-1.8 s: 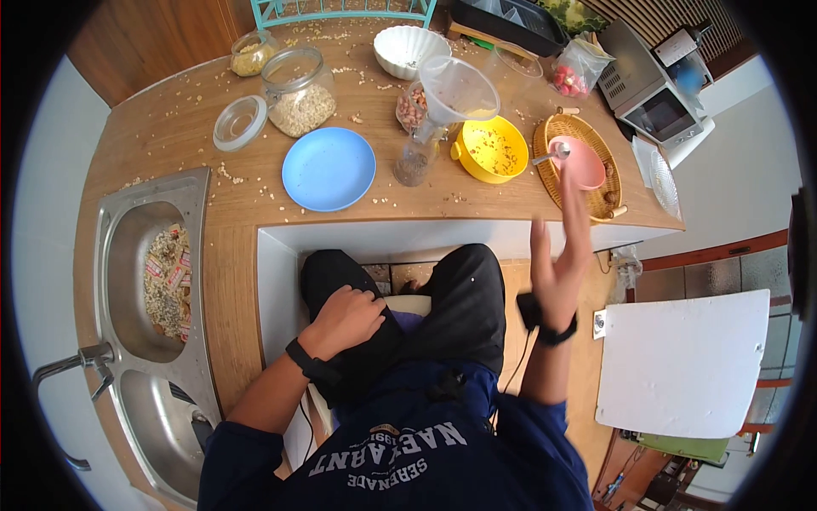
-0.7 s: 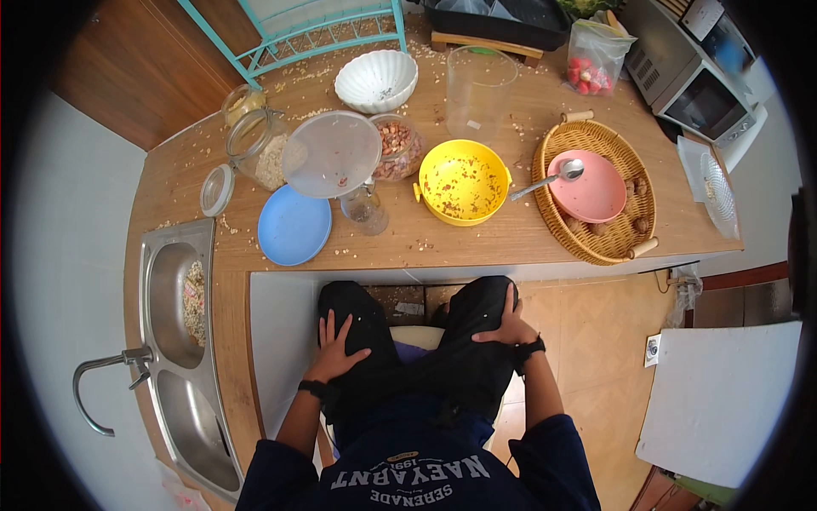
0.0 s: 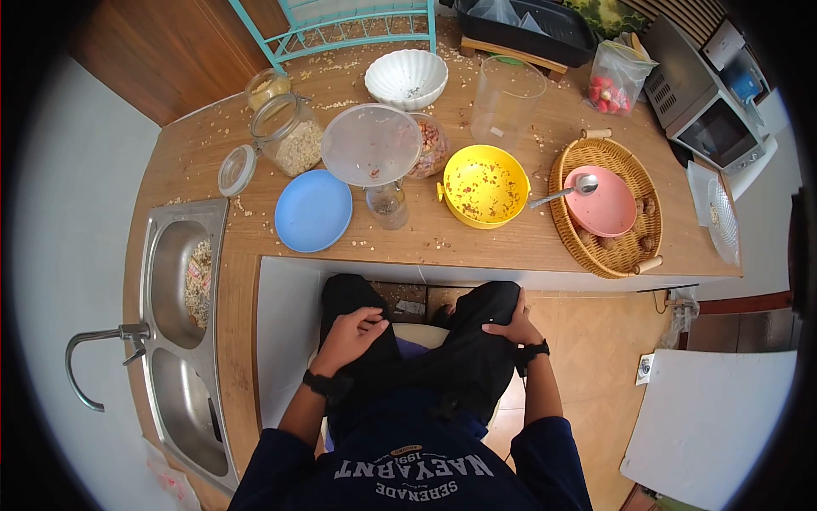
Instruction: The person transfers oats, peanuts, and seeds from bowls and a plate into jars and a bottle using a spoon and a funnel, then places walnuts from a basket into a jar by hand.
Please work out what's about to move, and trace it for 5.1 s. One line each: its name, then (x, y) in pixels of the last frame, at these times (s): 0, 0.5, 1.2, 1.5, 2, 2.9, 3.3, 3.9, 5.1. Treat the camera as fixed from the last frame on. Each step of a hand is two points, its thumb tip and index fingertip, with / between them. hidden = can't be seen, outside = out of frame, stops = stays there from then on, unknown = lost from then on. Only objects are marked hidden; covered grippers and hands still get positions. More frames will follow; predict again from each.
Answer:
small clear plastic bottle: (387, 203) (386, 200) (354, 157) stops
translucent plastic funnel: (373, 148) (370, 144) (322, 97) stops
pink plate: (600, 202) (600, 202) (600, 202) (600, 197) (608, 192) (395, 219) stops
metal spoon: (566, 192) (566, 192) (566, 192) (566, 192) (577, 161) (381, 198) stops
handful of brown walnuts: hidden hidden hidden hidden hidden (629, 200) (629, 200) (609, 186) (499, 132)
left hand: (387, 333)/(380, 311) (408, 205)/(374, 185) (372, 156)/(328, 144) (279, 296)/(262, 274) (333, 317)/(328, 314) (321, 337)/(319, 336) (339, 353)/(336, 350) (344, 369)/(340, 366) (353, 365)/(346, 369)
right hand: (484, 331)/(528, 290) (485, 331)/(527, 292) (591, 251)/(600, 233) (598, 231)/(601, 214) (611, 240)/(607, 230) (412, 284)/(397, 263) (565, 200)/(596, 177) (602, 179)/(615, 174) (599, 140)/(613, 125)

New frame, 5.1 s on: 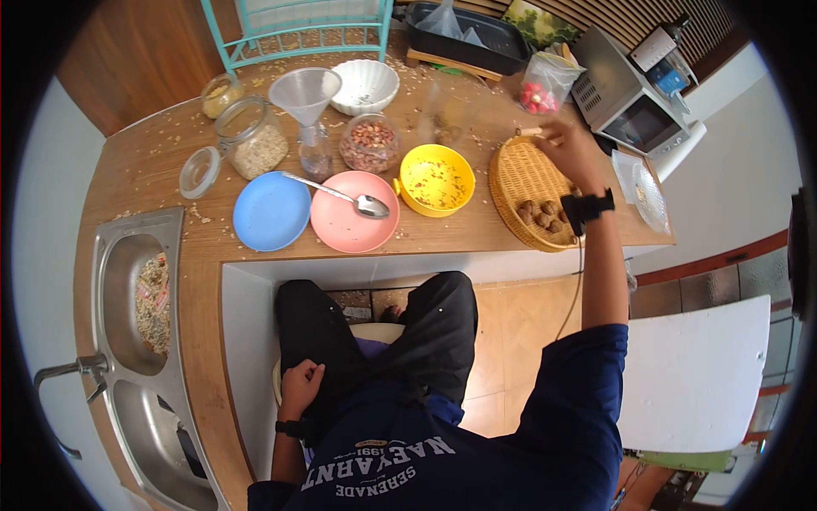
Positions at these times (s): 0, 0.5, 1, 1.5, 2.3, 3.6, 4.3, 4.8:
handful of brown walnuts: (546, 212) (552, 207) (547, 200) (493, 71) hidden hidden hidden hidden
handful of brown walnuts: hidden hidden (526, 204) (526, 204) (537, 206) (464, 67) hidden hidden
left hand: (323, 367)/(316, 373) (322, 359)/(311, 368) (317, 360)/(310, 370) (316, 363)/(310, 372) (315, 358)/(308, 370) (307, 361)/(304, 372) (308, 352)/(300, 366) (307, 354)/(301, 367)
right hand: (535, 135)/(546, 123) (543, 228)/(546, 196) (547, 217)/(543, 203) (485, 81)/(483, 62) (529, 226)/(532, 192) (464, 74)/(465, 56) (570, 207)/(578, 181) (564, 216)/(570, 184)

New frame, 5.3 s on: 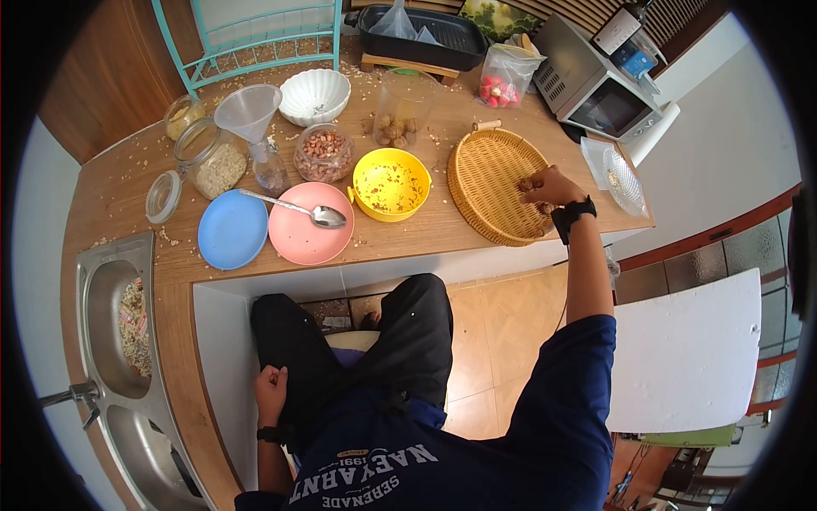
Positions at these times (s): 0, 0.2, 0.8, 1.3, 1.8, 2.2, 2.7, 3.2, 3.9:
handful of brown walnuts: (529, 184) (525, 189) (516, 192) (434, 59) hidden hidden hidden hidden hidden
handful of brown walnuts: (545, 208) (545, 208) (545, 208) (545, 208) (545, 208) (545, 213) (482, 69) (444, 82) (387, 105)
right hand: (526, 207)/(530, 176) (520, 194)/(530, 163) (513, 200)/(516, 192) (423, 72)/(435, 55) (543, 182)/(546, 168) (544, 222)/(545, 208) (478, 75)/(482, 58) (465, 193)/(469, 169) (386, 111)/(389, 77)

